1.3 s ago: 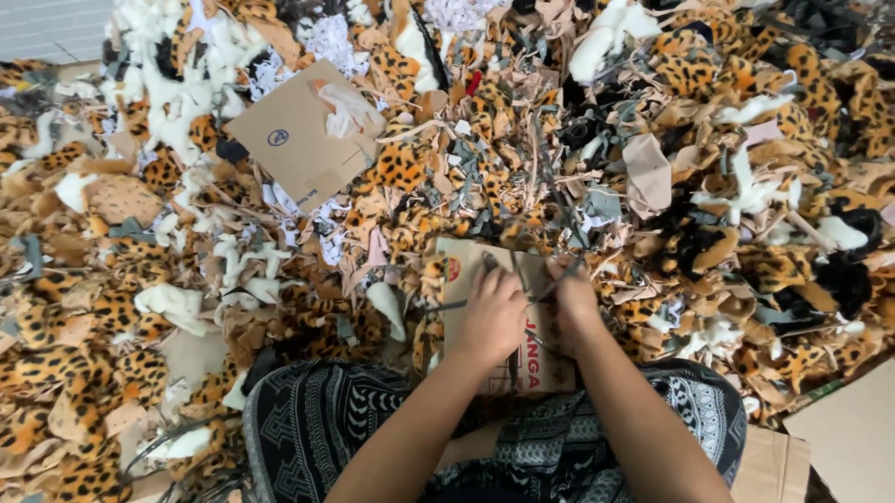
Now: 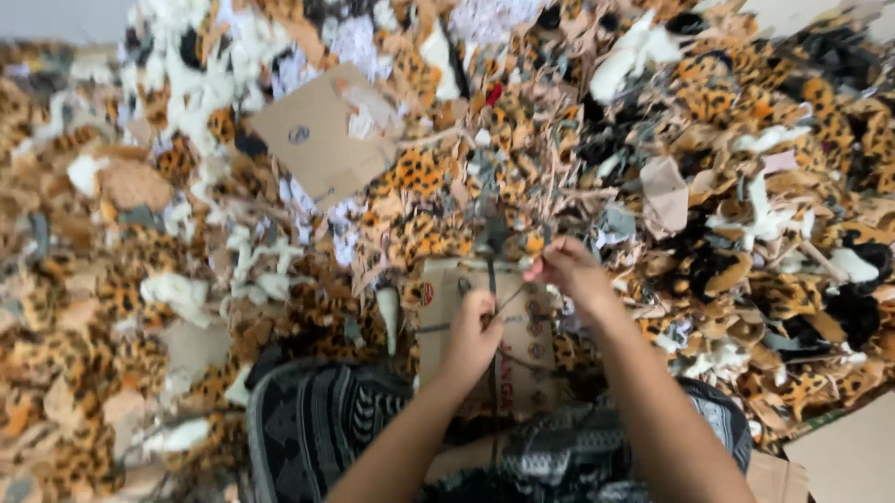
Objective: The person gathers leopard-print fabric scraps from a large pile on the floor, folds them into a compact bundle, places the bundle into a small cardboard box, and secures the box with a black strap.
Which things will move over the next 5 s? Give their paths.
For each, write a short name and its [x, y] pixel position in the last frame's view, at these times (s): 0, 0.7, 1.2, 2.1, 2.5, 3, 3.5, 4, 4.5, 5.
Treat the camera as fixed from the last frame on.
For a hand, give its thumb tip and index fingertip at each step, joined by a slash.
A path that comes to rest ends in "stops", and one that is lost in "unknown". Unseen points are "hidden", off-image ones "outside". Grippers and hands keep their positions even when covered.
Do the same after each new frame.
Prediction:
left hand: [504, 316]/[493, 309] [502, 297]/[493, 301] [515, 311]/[500, 305] [530, 335]/[523, 347] [502, 334]/[502, 348] [516, 300]/[519, 314] [504, 314]/[517, 319] [509, 298]/[501, 294] [493, 343]/[487, 338] [451, 313]/[430, 300]
right hand: [543, 248]/[541, 252] [496, 328]/[498, 303] [498, 322]/[506, 310] [512, 267]/[514, 287] [517, 250]/[520, 266] [517, 289]/[510, 284] [530, 309]/[525, 304] [502, 299]/[491, 288] [510, 283]/[516, 275] [533, 283]/[559, 265]

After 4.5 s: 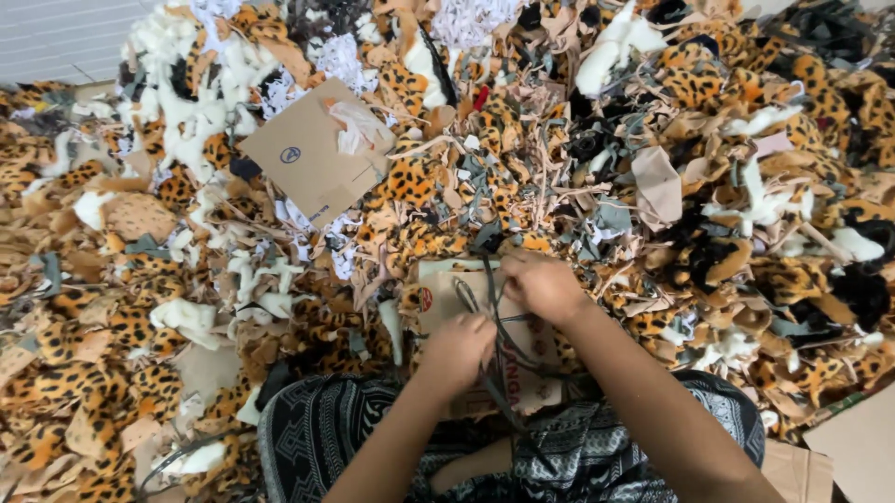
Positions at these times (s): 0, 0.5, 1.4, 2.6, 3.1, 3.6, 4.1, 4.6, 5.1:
cardboard bundle with red lettering: [488, 337] [488, 337] [490, 328] outside outside outside stops
black strap: [496, 320] [498, 320] [497, 301] outside outside outside stops
cardboard sheet with green tape: hidden hidden hidden hidden hidden outside outside [882, 491] outside
left hand: [491, 349]/[484, 344] [445, 323]/[424, 311] [458, 307]/[414, 294] outside/[878, 369] [854, 474]/[839, 438] [828, 471]/[829, 465] [776, 483]/[782, 486] [811, 446]/[818, 440] [732, 384]/[740, 380]
right hand: [504, 287]/[509, 279] [526, 286]/[552, 265] [521, 294]/[560, 293] outside outside outside [888, 479]/[863, 480] [892, 480]/[828, 473] [844, 396]/[836, 387]

